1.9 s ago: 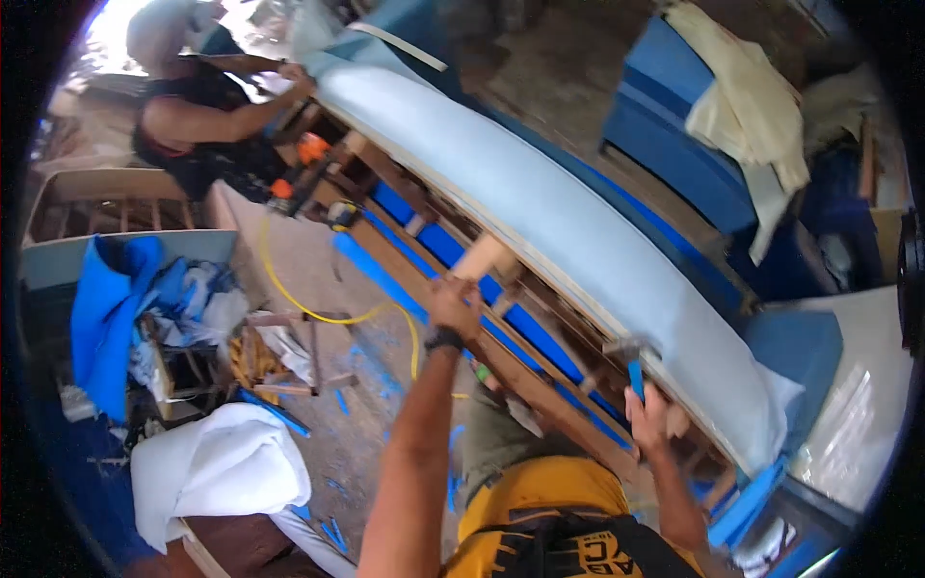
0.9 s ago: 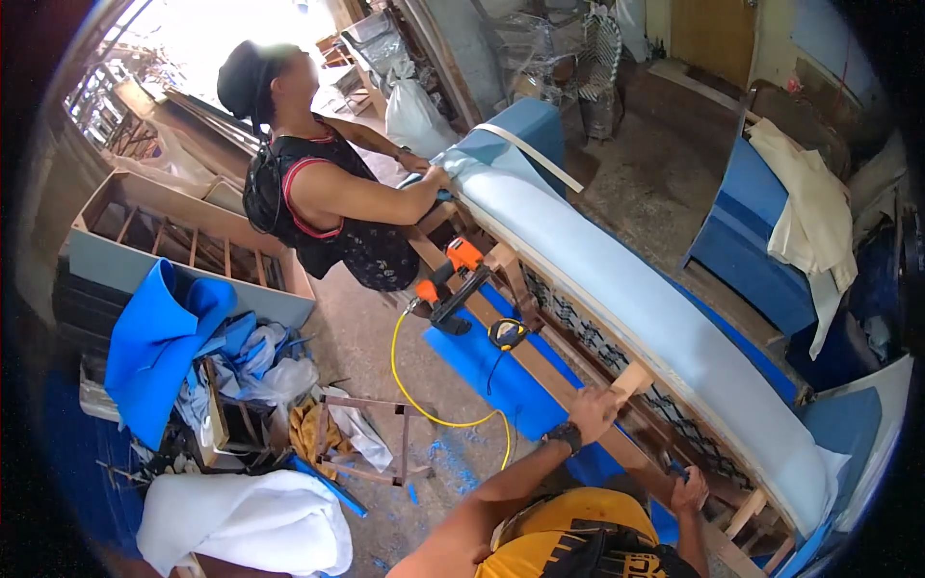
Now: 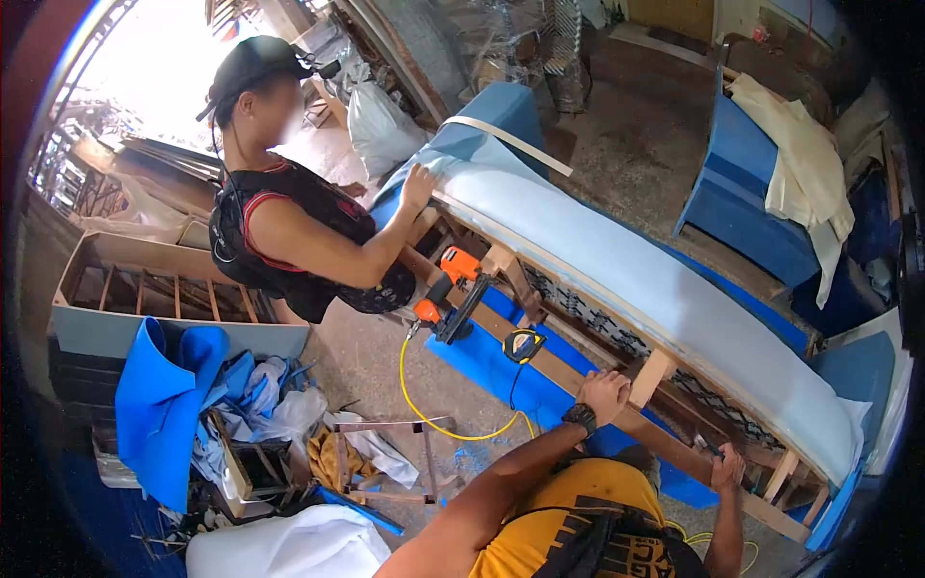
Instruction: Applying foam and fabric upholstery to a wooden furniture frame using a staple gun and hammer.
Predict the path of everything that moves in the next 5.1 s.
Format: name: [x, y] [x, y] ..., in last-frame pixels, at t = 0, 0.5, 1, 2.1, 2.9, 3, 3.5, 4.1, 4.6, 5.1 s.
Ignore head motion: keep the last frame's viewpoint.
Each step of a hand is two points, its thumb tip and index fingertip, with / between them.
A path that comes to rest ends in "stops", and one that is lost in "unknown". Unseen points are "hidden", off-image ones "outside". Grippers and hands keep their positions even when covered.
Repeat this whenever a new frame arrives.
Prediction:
claw hammer with blue and black handle: [713, 455] [714, 454] [716, 455] [711, 455] [706, 455] [707, 456] [706, 453] [702, 442] [680, 430] [740, 504]
left hand: [625, 386]/[622, 382] [626, 389]/[624, 386] [625, 388]/[623, 385] [626, 388]/[623, 386] [623, 389]/[623, 388] [618, 392]/[618, 390] [610, 384]/[611, 375] [666, 383]/[684, 348] [661, 374]/[673, 333] [645, 404]/[625, 401]
right hand: [717, 458]/[722, 450] [717, 457]/[722, 451] [718, 455]/[722, 450] [717, 457]/[721, 452] [713, 458]/[720, 452] [712, 459]/[717, 451] [703, 456]/[709, 453] [691, 444]/[696, 445] [682, 437]/[687, 436] [736, 492]/[741, 495]

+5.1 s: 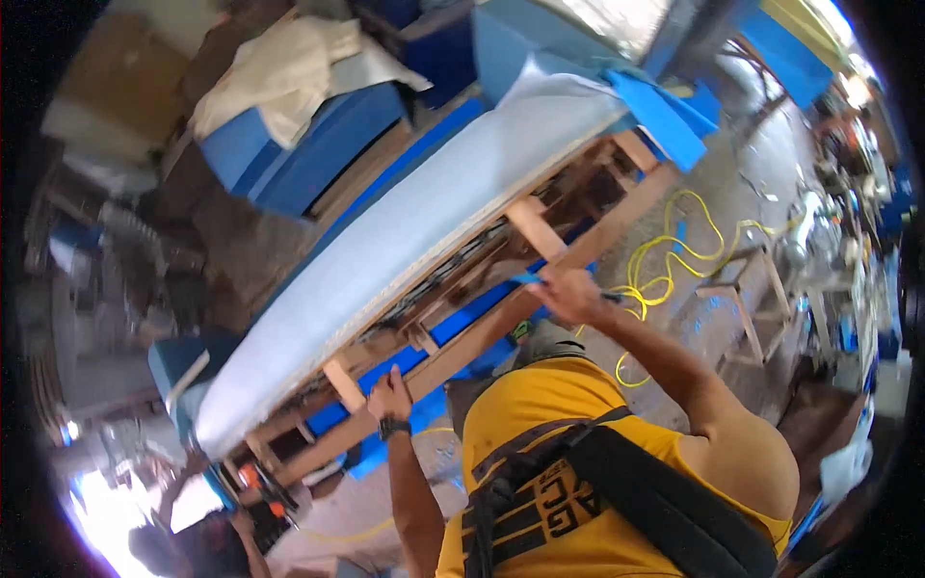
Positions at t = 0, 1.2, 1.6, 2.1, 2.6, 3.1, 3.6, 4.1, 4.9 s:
claw hammer with blue and black handle: [556, 285] [577, 223] [566, 233] [560, 234] [625, 381] [626, 339] [464, 319] [401, 409] [421, 401]
left hand: [396, 369]/[394, 380] [407, 366]/[400, 368] [389, 370]/[390, 374] [368, 361]/[365, 362] [383, 355]/[380, 357] [388, 359]/[387, 362] [435, 363]/[437, 352] [375, 379]/[377, 380] [413, 365]/[401, 364]
right hand: [535, 291]/[544, 282] [564, 231]/[568, 215] [553, 241]/[556, 222] [541, 235]/[548, 220] [615, 382]/[621, 396] [617, 349]/[621, 339] [472, 328]/[466, 313] [422, 305]/[412, 292] [405, 284]/[396, 278]

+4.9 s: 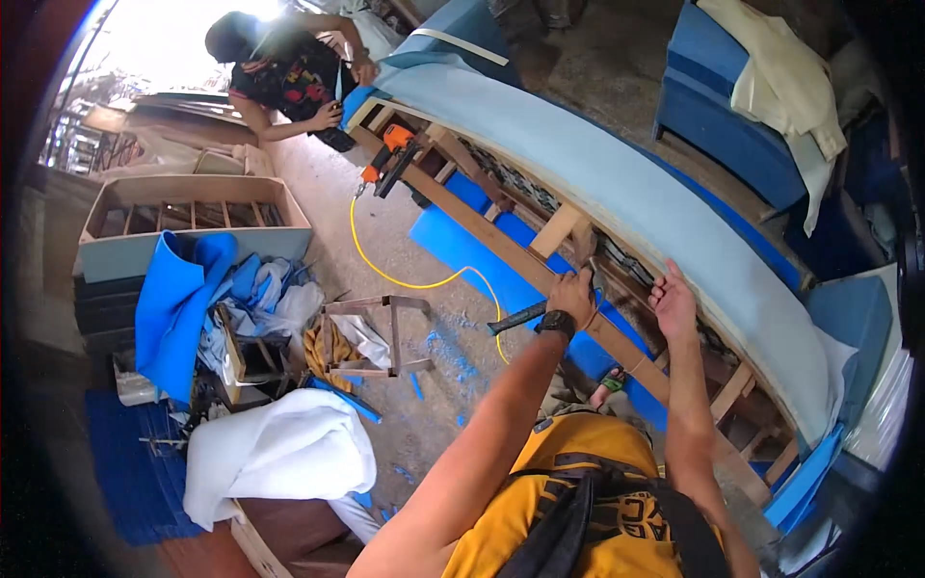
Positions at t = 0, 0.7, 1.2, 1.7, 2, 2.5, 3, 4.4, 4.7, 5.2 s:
claw hammer with blue and black handle: [551, 305] [552, 302] [560, 305] [567, 255] [563, 258] [556, 259] [559, 260] [559, 259] [543, 255] [518, 251]
left hand: [587, 291]/[585, 279] [587, 289]/[585, 276] [599, 287]/[597, 271] [571, 253]/[564, 230] [571, 252]/[564, 233] [569, 254]/[565, 238] [570, 259]/[565, 241] [571, 256]/[568, 238] [561, 253]/[561, 244] [538, 246]/[540, 236]
right hand: [670, 272]/[666, 258] [663, 290]/[660, 280] [656, 347]/[659, 344] [667, 353]/[669, 357] [670, 356]/[675, 356] [668, 361]/[674, 363] [668, 363]/[678, 362] [669, 360]/[679, 357] [660, 361]/[670, 354] [646, 350]/[657, 355]

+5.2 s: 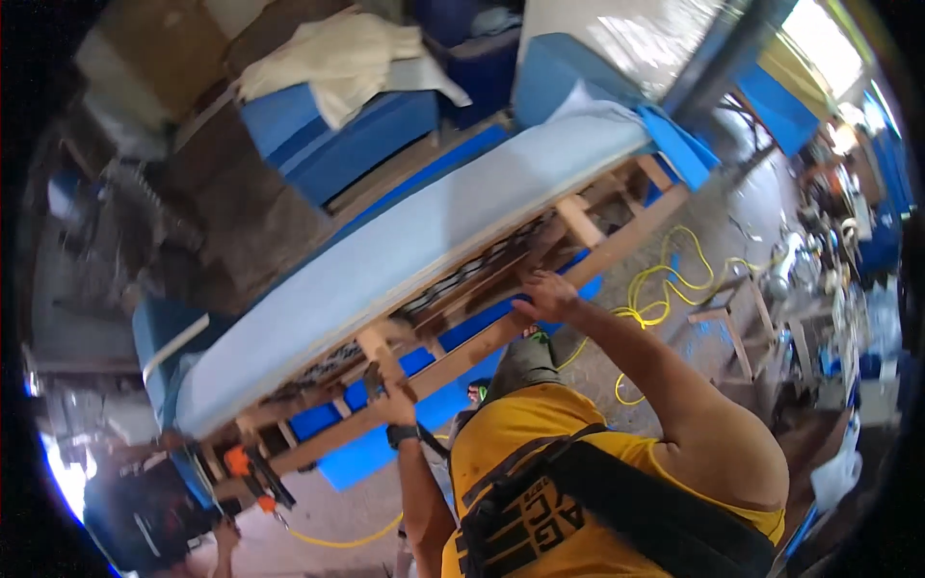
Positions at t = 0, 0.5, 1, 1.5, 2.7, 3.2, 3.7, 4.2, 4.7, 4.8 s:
claw hammer with blue and black handle: [386, 400] [391, 402] [394, 394] [399, 401] [398, 390] [400, 390] [403, 388] [400, 389] [403, 369] [401, 367]
left hand: [388, 380]/[378, 374] [383, 373]/[372, 365] [390, 370]/[381, 363] [391, 374]/[380, 362] [395, 369]/[386, 361] [396, 367]/[387, 357] [397, 364]/[389, 356] [395, 365]/[385, 354] [402, 353]/[388, 344] [402, 353]/[386, 343]
right hand: [517, 304]/[525, 293] [512, 311]/[519, 294] [514, 306]/[523, 294] [520, 303]/[528, 293] [518, 299]/[527, 289] [520, 297]/[528, 289] [522, 298]/[528, 286] [523, 296]/[530, 286] [528, 285]/[530, 279] [530, 280]/[535, 275]

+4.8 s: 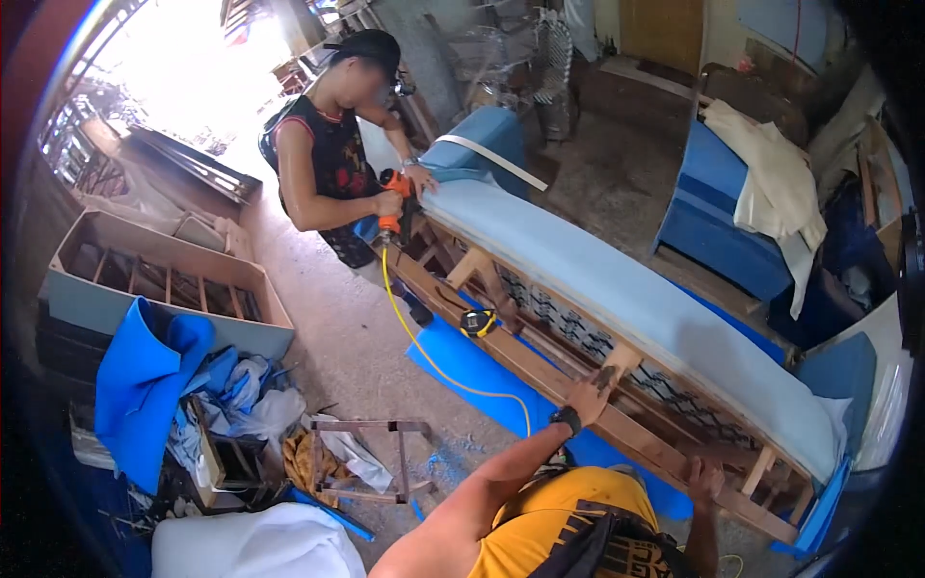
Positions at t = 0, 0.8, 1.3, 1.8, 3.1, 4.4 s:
claw hammer with blue and black handle: [597, 387] [596, 389] [595, 389] [595, 389] [595, 389] [512, 538]
left hand: [611, 384]/[613, 366] [611, 384]/[612, 368] [610, 385]/[611, 366] [606, 386]/[609, 368] [609, 385]/[605, 366] [516, 541]/[517, 528]
right hand: [698, 458]/[700, 459] [698, 459]/[702, 460] [698, 458]/[701, 459] [698, 459]/[700, 460] [696, 459]/[700, 460] [680, 451]/[690, 439]

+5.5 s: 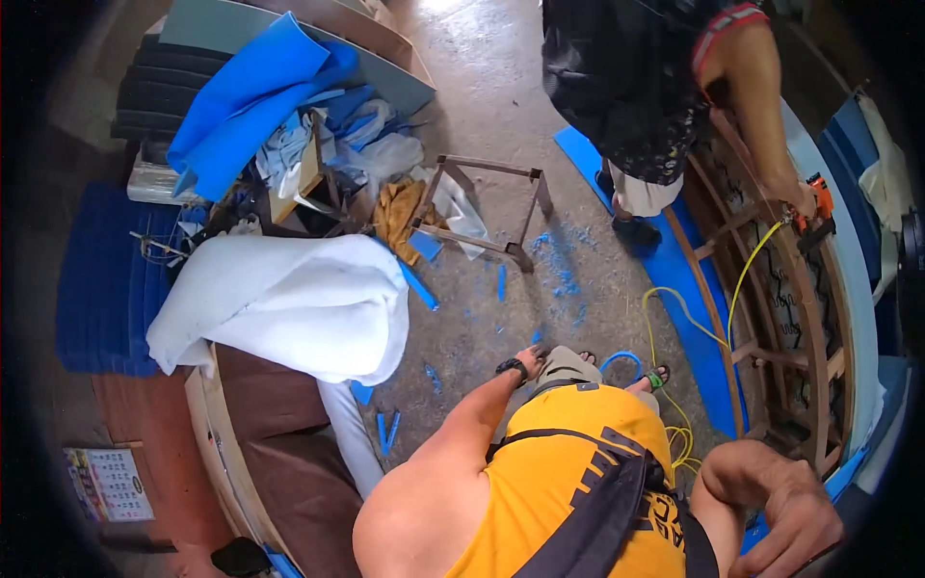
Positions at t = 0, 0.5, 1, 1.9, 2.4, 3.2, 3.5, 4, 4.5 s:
claw hammer with blue and black handle: [538, 357] [503, 367] [551, 324] [560, 322] [707, 429] [766, 491] [831, 399] [804, 374] [837, 392]
left hand: [544, 361]/[549, 352] [504, 376]/[506, 371] [555, 334]/[564, 329] [575, 335]/[578, 331] [721, 442]/[719, 441] [780, 494]/[781, 488] [838, 401]/[845, 382] [814, 371]/[824, 351] [842, 392]/[854, 377]

